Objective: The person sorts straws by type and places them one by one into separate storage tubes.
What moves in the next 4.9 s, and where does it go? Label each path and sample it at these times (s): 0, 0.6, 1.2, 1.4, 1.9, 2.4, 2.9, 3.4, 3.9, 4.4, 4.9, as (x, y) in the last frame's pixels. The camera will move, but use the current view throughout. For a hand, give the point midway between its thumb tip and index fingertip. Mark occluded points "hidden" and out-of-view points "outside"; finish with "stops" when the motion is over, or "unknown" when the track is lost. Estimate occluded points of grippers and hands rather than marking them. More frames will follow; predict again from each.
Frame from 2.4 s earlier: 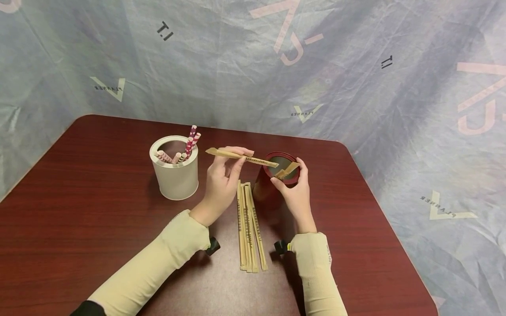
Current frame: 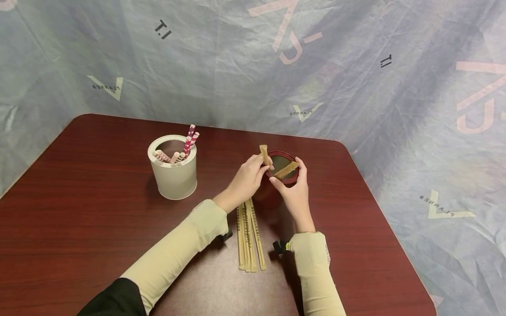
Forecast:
brown paper-wrapped straw: (240, 226) (240, 226) (240, 226) (240, 226) (240, 226) (240, 226) (238, 226) (236, 226) (233, 225) (227, 217) (229, 207)
left hand: (272, 166) (274, 166) (259, 173) (251, 174) (241, 188) (240, 203) (235, 202) (235, 202) (234, 203) (234, 200) (235, 189)

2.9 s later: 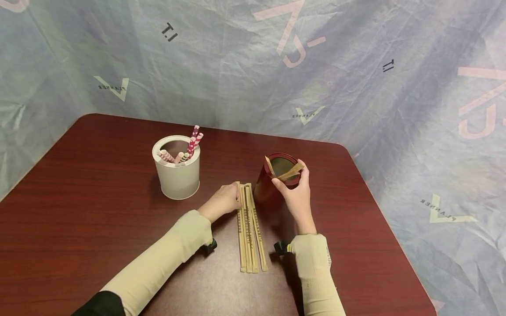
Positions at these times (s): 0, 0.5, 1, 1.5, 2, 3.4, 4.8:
brown paper-wrapped straw: (240, 226) (238, 226) (235, 225) (229, 217) (232, 207) (225, 148) (257, 157)
left hand: (237, 202) (238, 203) (236, 203) (236, 200) (237, 190) (224, 144) (259, 154)

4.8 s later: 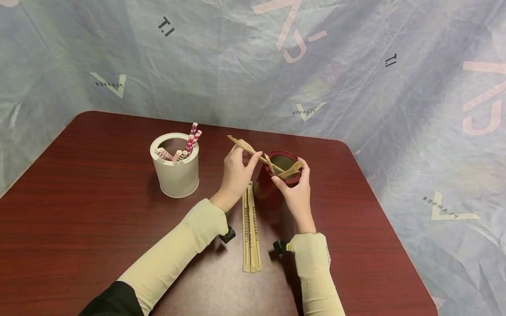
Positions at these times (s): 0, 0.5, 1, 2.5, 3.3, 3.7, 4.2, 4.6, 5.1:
brown paper-wrapped straw: (257, 154) (264, 157) (266, 157) (269, 162) stops
left hand: (259, 152) (270, 158) (273, 161) (264, 159) (252, 169) (249, 178) (248, 187) (248, 195) (248, 199)

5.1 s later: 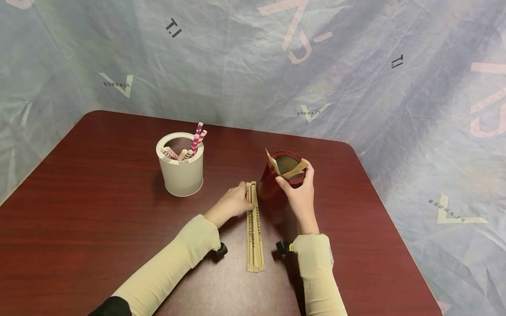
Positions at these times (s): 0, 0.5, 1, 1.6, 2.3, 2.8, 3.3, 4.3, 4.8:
brown paper-wrapped straw: (250, 227) (251, 228) (251, 229) (251, 229) (249, 229) (249, 225) (248, 206) (237, 146) (235, 143)
left hand: (252, 199) (252, 201) (252, 201) (253, 205) (254, 208) (253, 204) (252, 193) (244, 147) (245, 141)

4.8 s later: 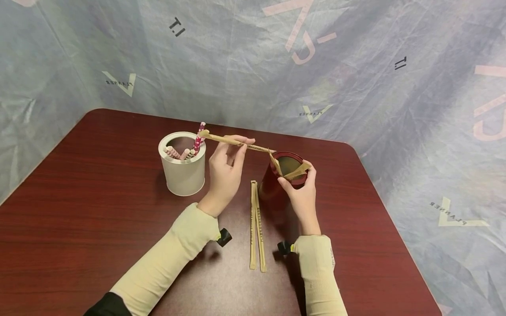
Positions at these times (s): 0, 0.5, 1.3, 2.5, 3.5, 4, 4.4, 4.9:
brown paper-wrapped straw: (238, 143) (250, 148) (264, 151) (276, 159) stops
left hand: (248, 141) (258, 146) (272, 152) (280, 158) (261, 168) (258, 184) (257, 201) (253, 207)

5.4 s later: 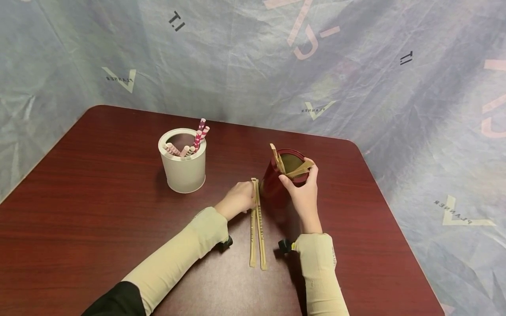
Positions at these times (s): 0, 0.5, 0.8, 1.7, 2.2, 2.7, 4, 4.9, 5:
brown paper-wrapped straw: (253, 223) (249, 221) (247, 217) (238, 182) (225, 151) (223, 136) (262, 146) (273, 153) (273, 154)
left hand: (251, 205) (250, 203) (252, 200) (243, 172) (231, 146) (230, 133) (266, 143) (276, 151) (277, 152)

